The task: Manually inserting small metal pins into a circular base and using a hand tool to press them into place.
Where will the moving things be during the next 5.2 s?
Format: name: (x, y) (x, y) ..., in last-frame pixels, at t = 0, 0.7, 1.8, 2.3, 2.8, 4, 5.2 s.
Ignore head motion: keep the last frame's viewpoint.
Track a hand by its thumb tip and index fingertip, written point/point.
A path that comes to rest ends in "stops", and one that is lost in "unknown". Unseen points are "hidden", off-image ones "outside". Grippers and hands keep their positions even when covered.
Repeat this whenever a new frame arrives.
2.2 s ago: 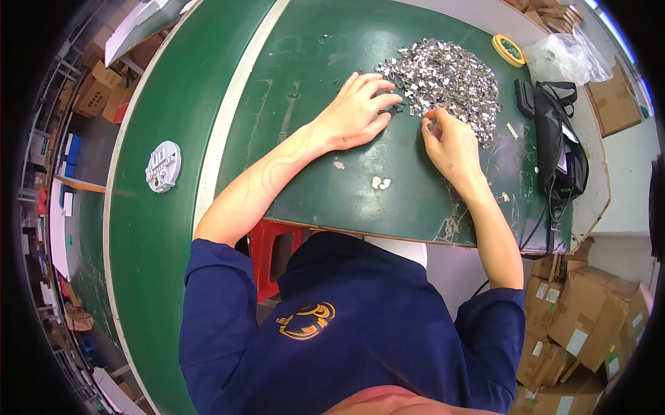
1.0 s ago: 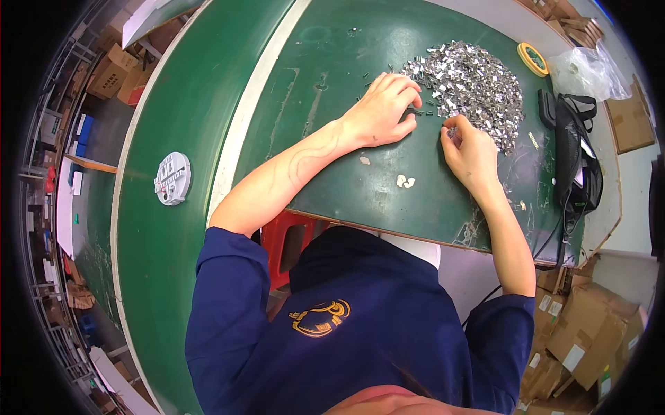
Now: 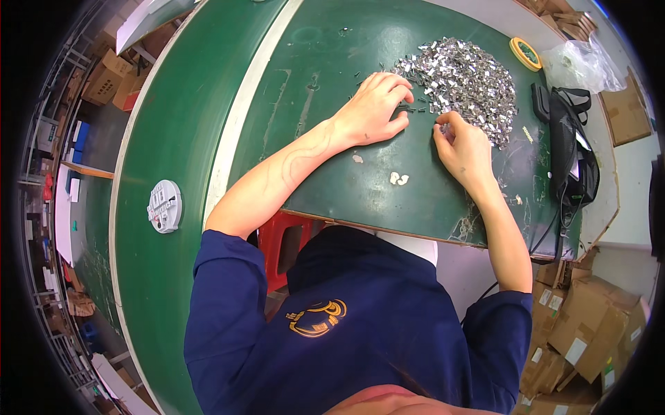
round gray plastic base: hidden outside outside (336, 30) (353, 32) (393, 186) (400, 191)
small purple-handled press tool: (445, 130) (440, 142) (416, 160) (431, 115) (452, 118) (430, 175) (425, 203)
small dark metal pin: hidden hidden hidden hidden (432, 113) (403, 171) (399, 187)
left hand: (403, 115)/(407, 101) (295, 23)/(297, 18) (257, 12)/(247, 10) (308, 20)/(283, 2) (367, 56)/(325, 18) (373, 234)/(390, 158) (392, 172)/(392, 165)
right hand: (437, 131)/(441, 124) (430, 136)/(433, 124) (410, 152)/(420, 146) (425, 116)/(426, 109) (434, 116)/(436, 107) (415, 178)/(415, 168) (409, 195)/(409, 185)

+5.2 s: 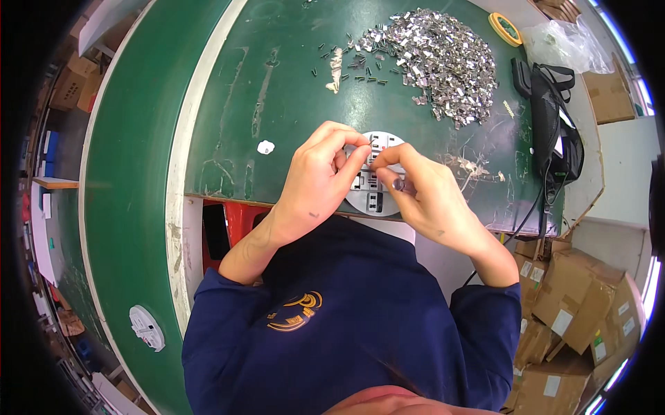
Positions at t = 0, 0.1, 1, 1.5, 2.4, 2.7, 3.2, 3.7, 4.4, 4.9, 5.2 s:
small purple-handled press tool: (402, 185) (403, 186) (438, 145) (429, 146) (403, 170) (475, 123) (449, 129) (423, 78) (444, 164) (442, 174) (435, 175)
small dark metal pin: (372, 168) (371, 169) (386, 155) (383, 156) (370, 167) hidden hidden hidden hidden hidden hidden
left hand: (364, 152)/(363, 144) (363, 153)/(363, 146) (369, 163)/(375, 151) (366, 164)/(374, 153) (363, 178)/(361, 156) (385, 224)/(374, 139) (384, 225)/(371, 141) (383, 222)/(369, 136) (375, 173)/(378, 163) stops
right hand: (384, 176)/(383, 165) (385, 180)/(383, 168) (399, 150)/(395, 146) (395, 154)/(394, 150) (391, 167)/(398, 168) (429, 99)/(437, 155) (415, 101)/(425, 158) (392, 70)/(394, 76) (404, 165)/(404, 157) (401, 173)/(401, 167) (398, 173)/(400, 166)

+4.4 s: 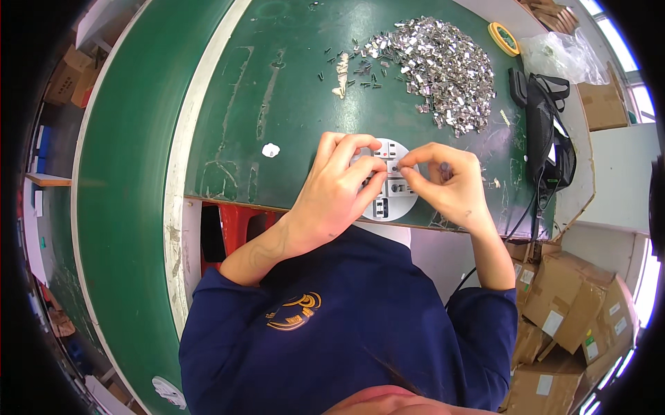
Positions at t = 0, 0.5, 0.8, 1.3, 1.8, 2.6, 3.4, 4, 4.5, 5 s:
round gray plastic base: (381, 181) (382, 181) (381, 181) (378, 180) (377, 181) (382, 182) (380, 181) (123, 151) (111, 201) (111, 201)
small purple-handled press tool: (445, 171) (442, 181) (437, 182) (412, 173) (410, 164) (472, 153) (500, 157) (477, 105) (459, 93) (455, 98)
small dark metal pin: (396, 169) (394, 174) (390, 173) (378, 171) (376, 169) hidden hidden hidden hidden hidden
left hand: (379, 179)/(382, 169) (383, 179)/(384, 171) (381, 178)/(383, 171) (367, 175)/(365, 169) (365, 174)/(364, 166) (382, 217)/(377, 137) (370, 221)/(375, 131) (199, 106)/(153, 102) (329, 76)/(331, 55) (391, 93)/(404, 84)
right hand: (407, 172)/(407, 164) (403, 179)/(404, 174) (401, 180)/(403, 173) (395, 177)/(391, 167) (390, 173)/(391, 166) (443, 113)/(440, 169) (473, 124)/(468, 169) (448, 76)/(454, 110) (441, 77)/(442, 83) (447, 94)/(442, 90)

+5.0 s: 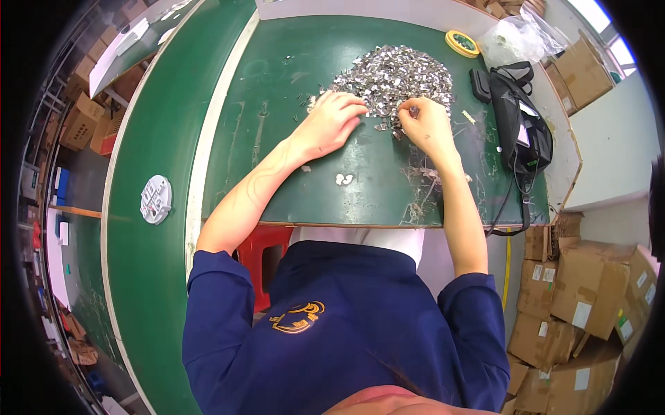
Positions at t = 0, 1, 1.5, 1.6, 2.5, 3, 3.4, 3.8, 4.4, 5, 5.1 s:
small purple-handled press tool: (414, 112) (388, 122) (400, 122) (400, 124) (402, 131) (409, 128) (402, 128) (400, 131) (394, 128) (392, 132) (391, 132)
left hand: (357, 121)/(366, 111) (342, 130)/(355, 119) (354, 141)/(369, 126) (352, 137)/(365, 124) (366, 148)/(372, 134) (367, 157)/(370, 141) (366, 157)/(370, 141) (360, 140)/(363, 131) (357, 135)/(366, 123) (351, 138)/(362, 128) (350, 139)/(360, 130)
right hand: (405, 110)/(402, 108) (386, 122)/(380, 116) (396, 119)/(393, 113) (397, 118)/(393, 111) (393, 131)/(389, 125) (398, 131)/(395, 124) (389, 129)/(387, 124) (387, 128)/(385, 124) (383, 128)/(383, 124) stops

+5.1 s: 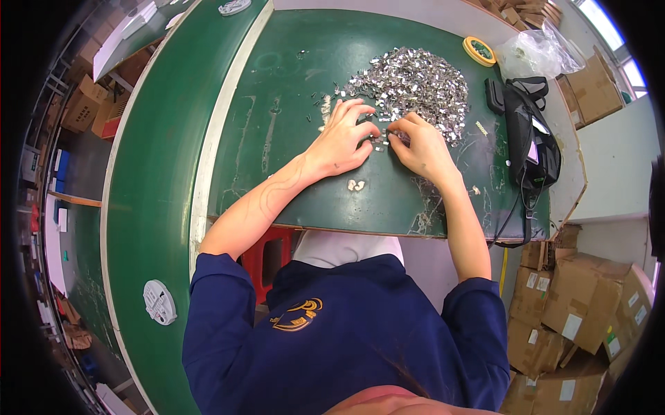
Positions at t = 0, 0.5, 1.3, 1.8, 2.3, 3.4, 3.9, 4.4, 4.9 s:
round gray plastic base: (235, 6) (235, 6) (235, 6) (235, 6) (235, 6) (235, 6) (241, 4) (265, 8) (368, 163)
small purple-handled press tool: (404, 138) (404, 138) (404, 138) hidden hidden (395, 166) (398, 176) (424, 147) (428, 143)
left hand: (363, 141)/(373, 133) (360, 134)/(367, 128) (355, 133)/(367, 112) (356, 132)/(363, 112) (362, 136)/(370, 120) (238, 48)/(217, 43) (223, 41)/(186, 49) (262, 22)/(224, 16) (363, 208)/(345, 121)

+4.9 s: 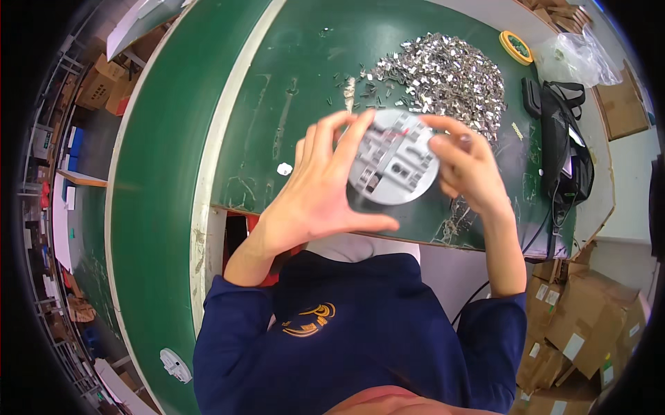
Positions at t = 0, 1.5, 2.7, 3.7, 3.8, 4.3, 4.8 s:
round gray plastic base: (392, 157) (389, 200) stops
small purple-handled press tool: (463, 143) (446, 193) (440, 174) (430, 186) (438, 180) (433, 180) (428, 181)
small dark metal pin: hidden (397, 196) (398, 177) (389, 187) (395, 181) stops
left hand: (384, 211)/(371, 108) (371, 204)/(381, 195) (386, 184)/(386, 177) (376, 183)/(380, 176) stops
right hand: (430, 142)/(416, 127) (410, 196)/(406, 191) (408, 178)/(406, 174) (400, 195)/(399, 191) (403, 189)/(402, 183) (403, 183)/(402, 176) (398, 183)/(397, 176)

